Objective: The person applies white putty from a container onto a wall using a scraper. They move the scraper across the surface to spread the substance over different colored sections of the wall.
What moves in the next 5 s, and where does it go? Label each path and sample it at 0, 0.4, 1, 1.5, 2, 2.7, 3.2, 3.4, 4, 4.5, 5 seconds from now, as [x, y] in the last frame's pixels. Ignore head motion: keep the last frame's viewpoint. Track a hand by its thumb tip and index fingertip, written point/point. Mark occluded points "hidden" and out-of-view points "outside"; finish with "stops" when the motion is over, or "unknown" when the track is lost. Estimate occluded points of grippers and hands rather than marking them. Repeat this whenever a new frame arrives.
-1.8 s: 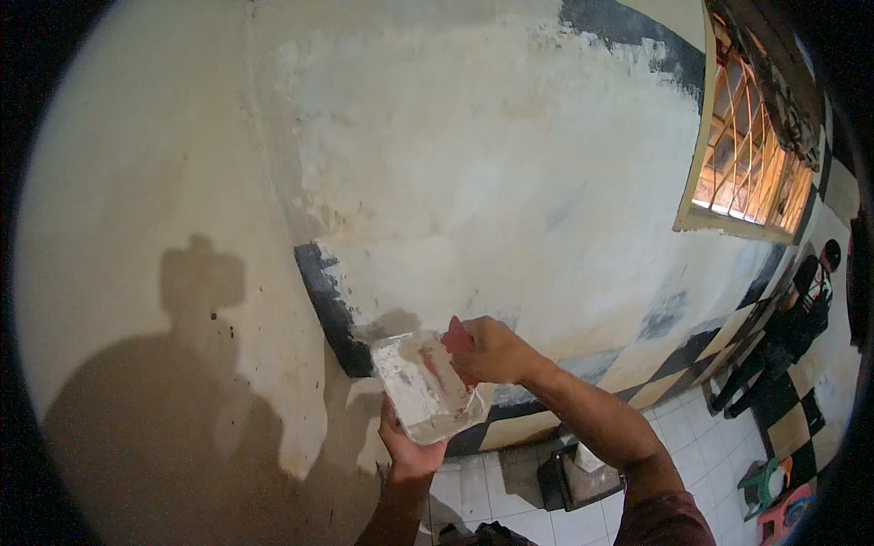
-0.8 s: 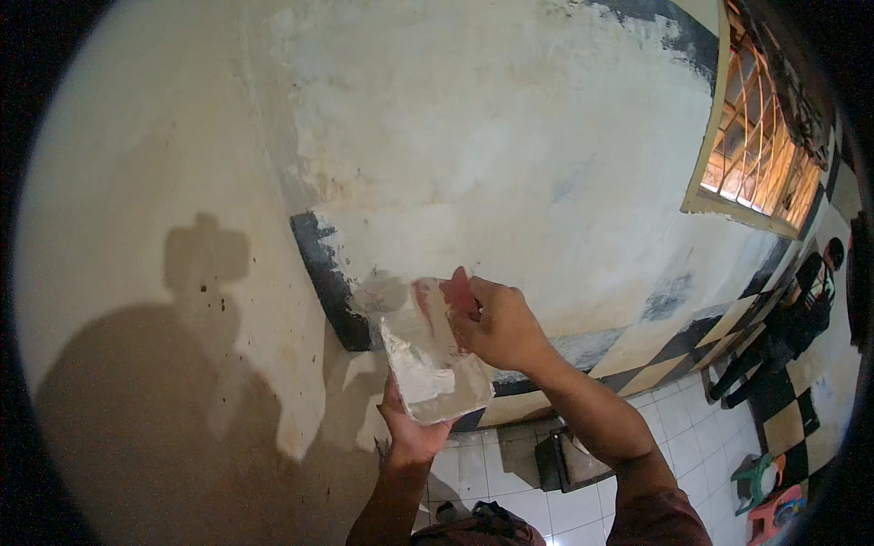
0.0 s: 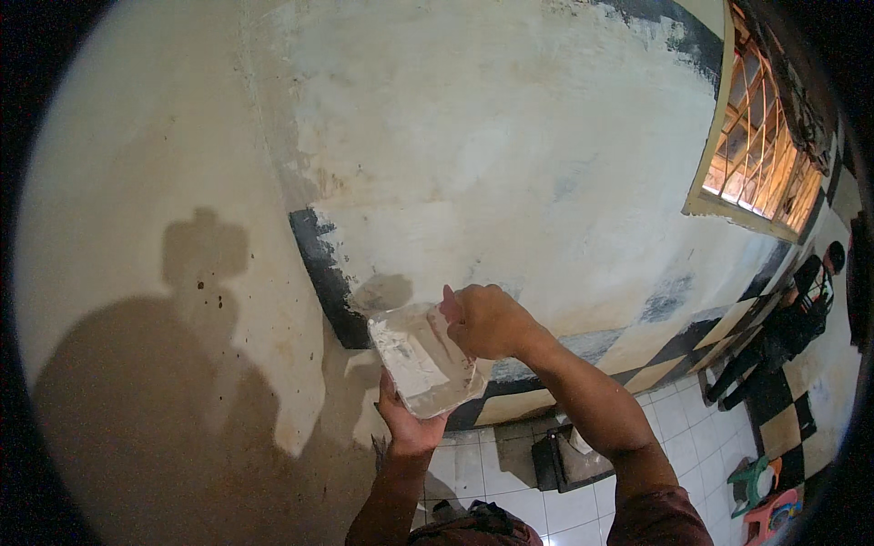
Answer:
clear plastic putty container: [427, 362] [427, 365] [432, 364] [427, 365] [426, 361] [411, 354] [406, 354] [411, 359] [393, 363] [393, 360] [388, 355]
red plastic scraper: [451, 332] [427, 336] [443, 342] [432, 330] [465, 312] outside [510, 50] outside outside outside [314, 8]
left hand: [384, 368]/[416, 342] [389, 368]/[419, 342] [389, 369]/[417, 346] [386, 370]/[418, 344] [385, 365]/[419, 342] [372, 363]/[406, 334] [367, 366]/[398, 336] [374, 370]/[405, 339] [351, 374]/[382, 345] [351, 377]/[379, 342] [345, 370]/[375, 340]
right hand: [453, 327]/[458, 319] [433, 349]/[432, 333] [444, 334]/[449, 322] [441, 336]/[443, 323] [476, 307]/[472, 311] outside [507, 74]/[513, 52] [572, 19]/[566, 11] outside [329, 14]/[346, 2] [304, 52]/[308, 44]

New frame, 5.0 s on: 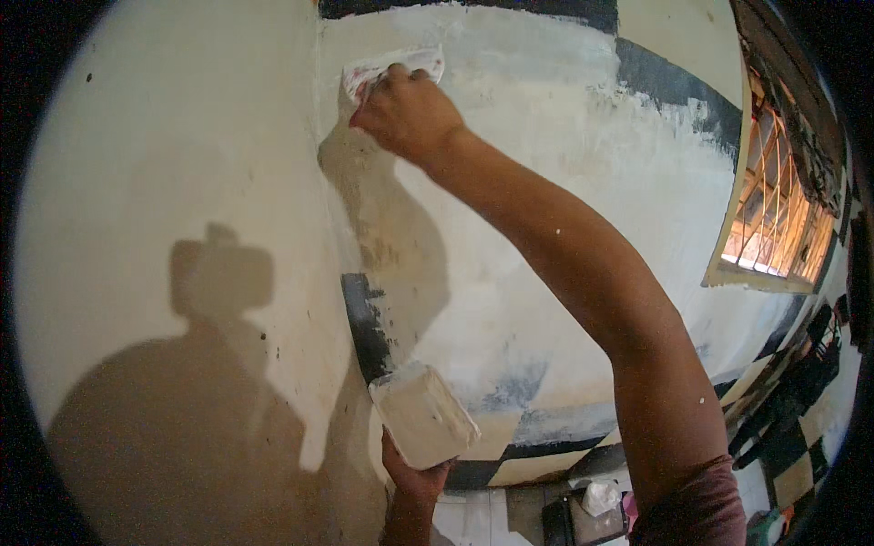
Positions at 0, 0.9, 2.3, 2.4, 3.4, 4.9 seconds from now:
red plastic scraper: [385, 75] [374, 101] [370, 42] [366, 66] [347, 63] [497, 19]
right hand: [373, 119]/[377, 111] [381, 109]/[400, 106] [385, 45]/[390, 41] [380, 65]/[386, 58] [356, 67]/[362, 55] [510, 41]/[501, 35]

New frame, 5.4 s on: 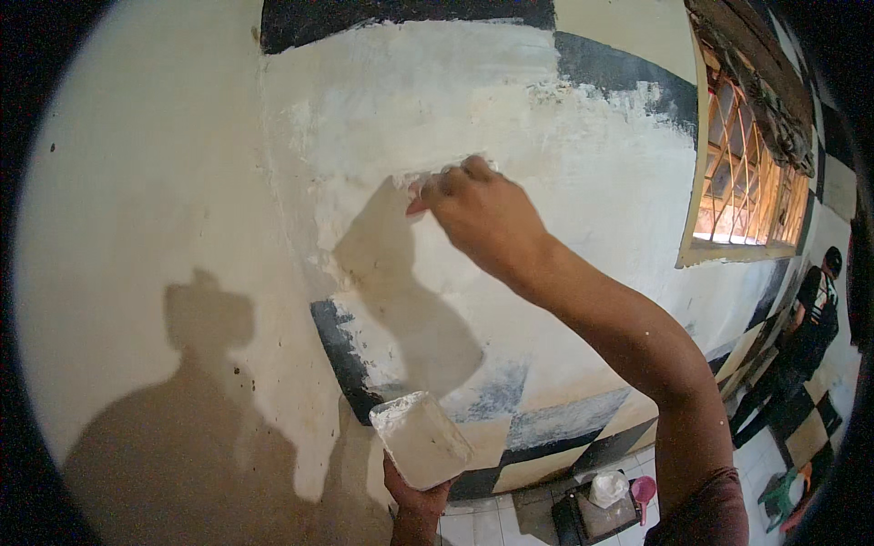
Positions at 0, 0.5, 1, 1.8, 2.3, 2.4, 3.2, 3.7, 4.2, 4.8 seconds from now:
clear plastic putty container: [421, 440] [427, 440] [435, 442] [435, 441] [439, 440] [444, 440] [466, 446] [467, 446] [458, 442] [456, 435]
red plastic scraper: [437, 182] [505, 198] [475, 61] [513, 180] [497, 144] [499, 232] [492, 435] [476, 440] [473, 416] [497, 401]
left hand: [382, 448]/[411, 422] [396, 456]/[417, 425] [397, 452]/[424, 424] [400, 449]/[429, 423] [403, 452]/[432, 426] [407, 450]/[435, 424] [428, 449]/[459, 425] [429, 448]/[459, 426] [421, 446]/[450, 420] [418, 440]/[451, 413]
right hand: [438, 203]/[429, 191] [526, 216]/[500, 189] [498, 66]/[481, 65] [547, 196]/[516, 170] [496, 182]/[489, 170] [493, 268]/[488, 237] [492, 404]/[502, 417] [473, 410]/[488, 424] [486, 404]/[479, 415] [516, 374]/[500, 382]

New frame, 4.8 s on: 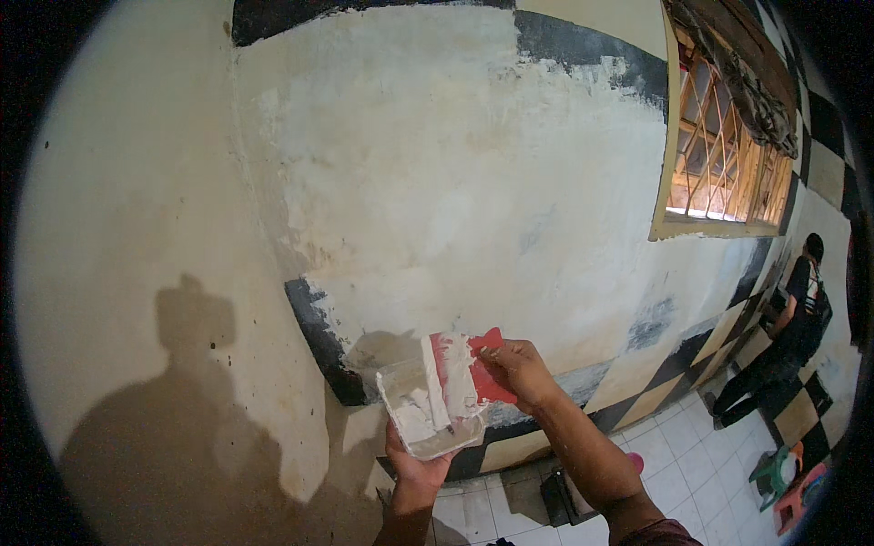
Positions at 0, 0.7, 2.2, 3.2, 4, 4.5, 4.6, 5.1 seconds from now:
clear plastic putty container: [429, 408] [450, 402] [478, 386] [472, 413] [471, 415] [469, 415] stops
red plastic scraper: [467, 373] [492, 375] [559, 133] [516, 40] [547, 19] [569, 72] [582, 51] [566, 107]
left hand: [391, 415]/[423, 387] [410, 410]/[444, 382] [444, 395]/[471, 370] [466, 430]/[460, 393] [430, 424]/[458, 393] [436, 422]/[462, 395] stops
right hand: [484, 345]/[470, 354] [508, 348]/[493, 352] [570, 160]/[562, 146] [530, 66]/[522, 46] [580, 33]/[558, 19] [609, 95]/[582, 79] [615, 78]/[589, 60] [574, 128]/[559, 104]

